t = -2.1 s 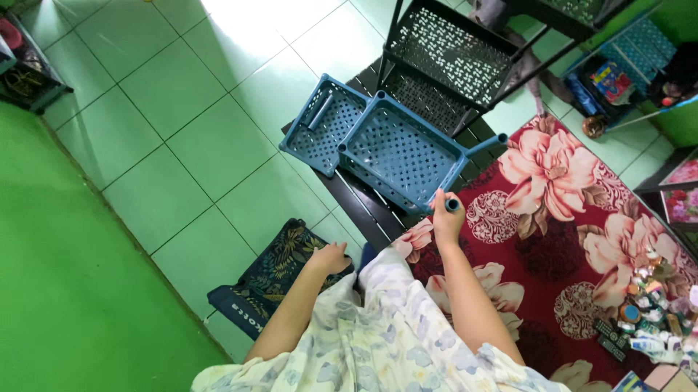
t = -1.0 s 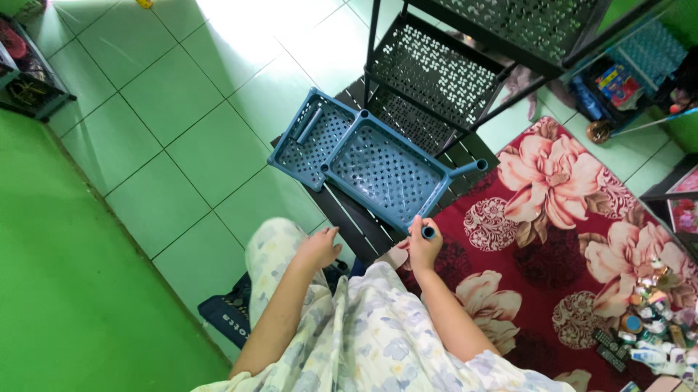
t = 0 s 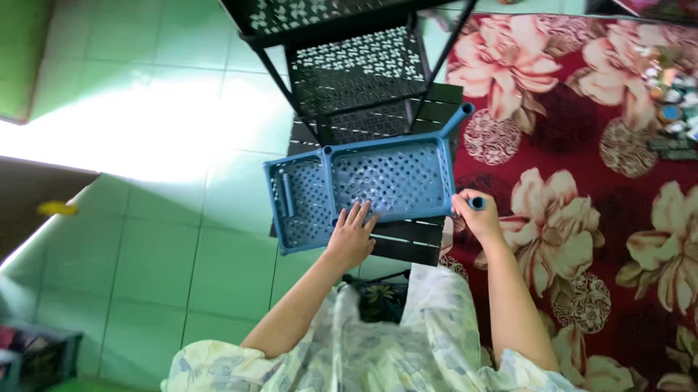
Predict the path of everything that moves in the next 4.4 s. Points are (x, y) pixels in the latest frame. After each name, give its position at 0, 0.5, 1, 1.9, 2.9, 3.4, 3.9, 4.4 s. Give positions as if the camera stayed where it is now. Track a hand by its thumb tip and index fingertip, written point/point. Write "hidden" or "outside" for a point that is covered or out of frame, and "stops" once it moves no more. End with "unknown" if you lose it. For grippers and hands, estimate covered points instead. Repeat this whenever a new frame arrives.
blue tiered plastic rack: (390, 182) (379, 184) (376, 212) (382, 213) (381, 212) (380, 214) (375, 202) (372, 199)
left hand: (374, 242)/(375, 214) (397, 219)/(377, 209) (399, 222)/(375, 213) (398, 220)/(378, 215) (398, 218)/(378, 218) (411, 225)/(410, 208) (434, 233)/(436, 216) (440, 231)/(437, 212)
right hand: (457, 200)/(457, 212) (456, 190)/(455, 201) (449, 189)/(451, 192) (453, 192)/(454, 203) (451, 199)/(457, 209) (447, 218)/(460, 211) (434, 193)/(435, 192) (437, 195)/(437, 195)

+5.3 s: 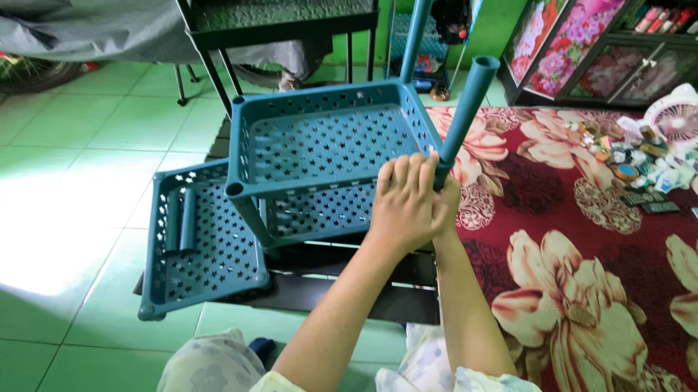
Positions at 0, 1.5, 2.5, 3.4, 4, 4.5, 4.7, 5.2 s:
blue tiered plastic rack: (327, 156) (348, 161) (340, 166) (327, 157) (319, 165) (319, 161) (318, 161) (319, 171)
blue perforated plastic tray: (205, 236) (195, 230) (187, 217) stops
left hand: (440, 198)/(430, 153) (152, 284)/(94, 302) (183, 244)/(108, 249) (367, 175)/(361, 148) (431, 212)/(429, 160) (430, 216)/(427, 160) (428, 216)/(426, 162) (358, 244)/(356, 215)
right hand: (422, 171)/(420, 171) (430, 150)/(431, 169) (426, 170)/(428, 183) (417, 173)/(422, 181) (415, 184)/(415, 193) (412, 188)/(414, 191) (413, 188)/(414, 184) (421, 204)/(445, 176)

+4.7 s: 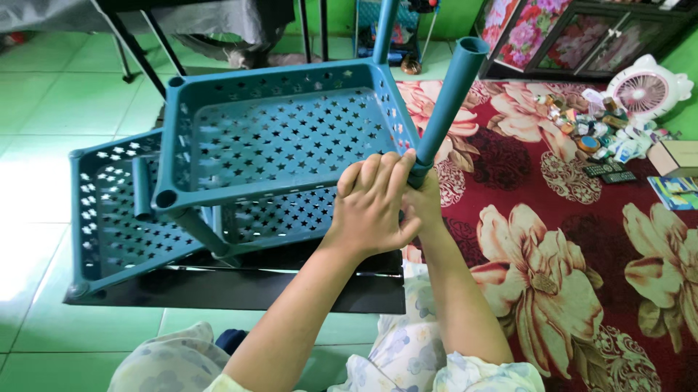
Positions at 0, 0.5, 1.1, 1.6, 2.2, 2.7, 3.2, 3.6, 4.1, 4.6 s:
blue tiered plastic rack: (286, 152) (286, 165) (298, 160) (300, 159) (306, 166) (311, 165) (306, 190) (302, 204) (344, 227) (369, 195)
left hand: (409, 209)/(406, 151) (335, 243)/(330, 214) (223, 207)/(222, 208) (232, 204)/(236, 218) (232, 205)/(222, 207) (249, 216)/(241, 213) (287, 263)/(279, 262) (336, 281)/(323, 266) (298, 285)/(274, 286) (288, 246)/(279, 232)
right hand: (392, 177)/(392, 173) (400, 194)/(425, 164) (167, 224)/(164, 207) (181, 220)/(165, 201) (187, 224)/(179, 205) (196, 250)/(186, 217) (252, 256)/(253, 257) (301, 254)/(308, 262) (369, 287)/(386, 279) (408, 278)/(427, 282)

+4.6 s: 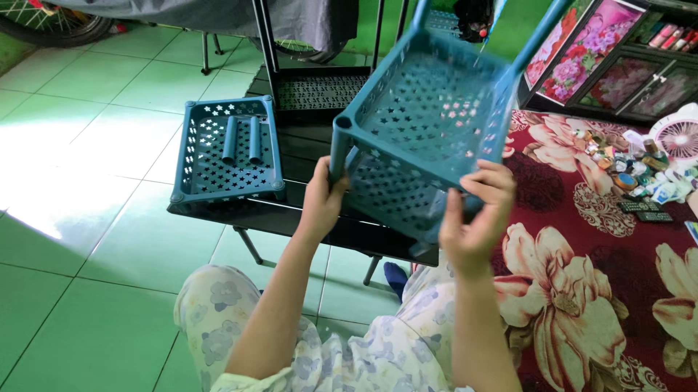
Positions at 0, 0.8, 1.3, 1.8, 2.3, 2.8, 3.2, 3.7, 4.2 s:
blue tiered plastic rack: (425, 131) (374, 111) (387, 113) (377, 116) (385, 113) (382, 106) (381, 101) (369, 92) (374, 97)
left hand: (347, 178)/(342, 165) (406, 213)/(398, 190) (433, 216)/(434, 186) (445, 202)/(438, 177) (295, 126)/(264, 106) (306, 141)/(297, 134) (312, 155)/(304, 133) (296, 75)/(280, 45) (320, 66)/(315, 76)
right hand: (451, 187)/(467, 184) (476, 127)/(477, 100) (486, 110)/(489, 84) (467, 98)/(477, 72) (457, 184)/(464, 173) (454, 146)/(458, 151) (456, 126)/(464, 127) (311, 165)/(324, 144) (285, 140)/(291, 151)

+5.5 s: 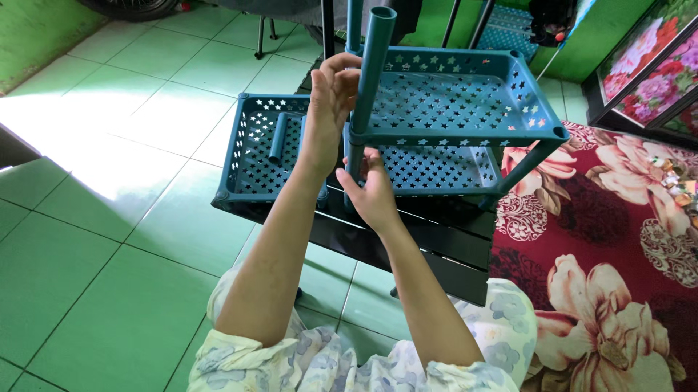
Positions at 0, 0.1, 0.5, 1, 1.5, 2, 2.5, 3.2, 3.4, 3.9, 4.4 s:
left hand: (320, 70)/(362, 59) (348, 73)/(363, 57) (391, 70)/(382, 77) (388, 72)/(384, 72) (386, 72)/(382, 83) (387, 77)/(379, 96) (386, 82)/(378, 97) (388, 76)/(380, 89) (388, 77)/(382, 89) (319, 59)/(344, 37) (390, 65)/(379, 93)
right hand: (339, 173)/(351, 156) (346, 175)/(358, 157) (334, 149)/(342, 155) (335, 148)/(342, 156) (338, 147)/(343, 159) (333, 153)/(340, 161) (340, 150)/(344, 166) (342, 140)/(344, 156) (342, 141)/(343, 155) (341, 159)/(350, 144) (336, 150)/(342, 158)

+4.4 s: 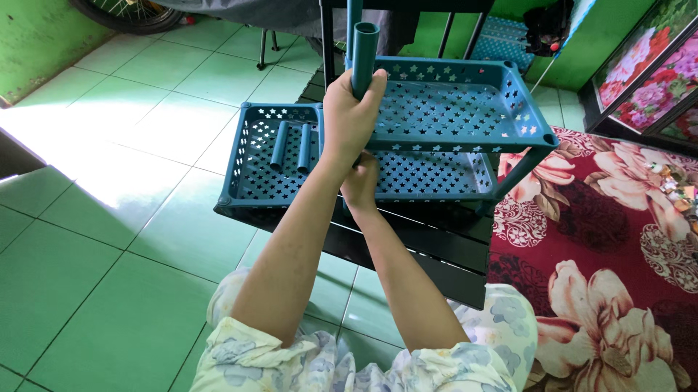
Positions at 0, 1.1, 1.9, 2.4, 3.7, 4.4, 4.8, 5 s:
blue tiered plastic rack: (445, 126) (431, 116) (433, 119) (432, 118) (429, 124) (429, 124) (418, 120) (418, 121)
blue plastic tube: (304, 148) (304, 148) (304, 148) (304, 148) (291, 147) (597, 151) (602, 83) (590, 88)
left hand: (384, 71)/(375, 98) (340, 42)/(325, 18) (364, 20)/(363, 22) (336, 21)/outside (248, 201)/(230, 184) (350, 181)/(312, 152) (355, 185)/(332, 159) (349, 186)/(332, 159)
right hand: (334, 154)/(340, 161) (446, 123)/(449, 120) (430, 129)/(434, 139) (430, 126)/(436, 133) (286, 164)/(284, 159) (635, 135)/(638, 129) (629, 38)/(626, 53) (615, 34)/(610, 64)

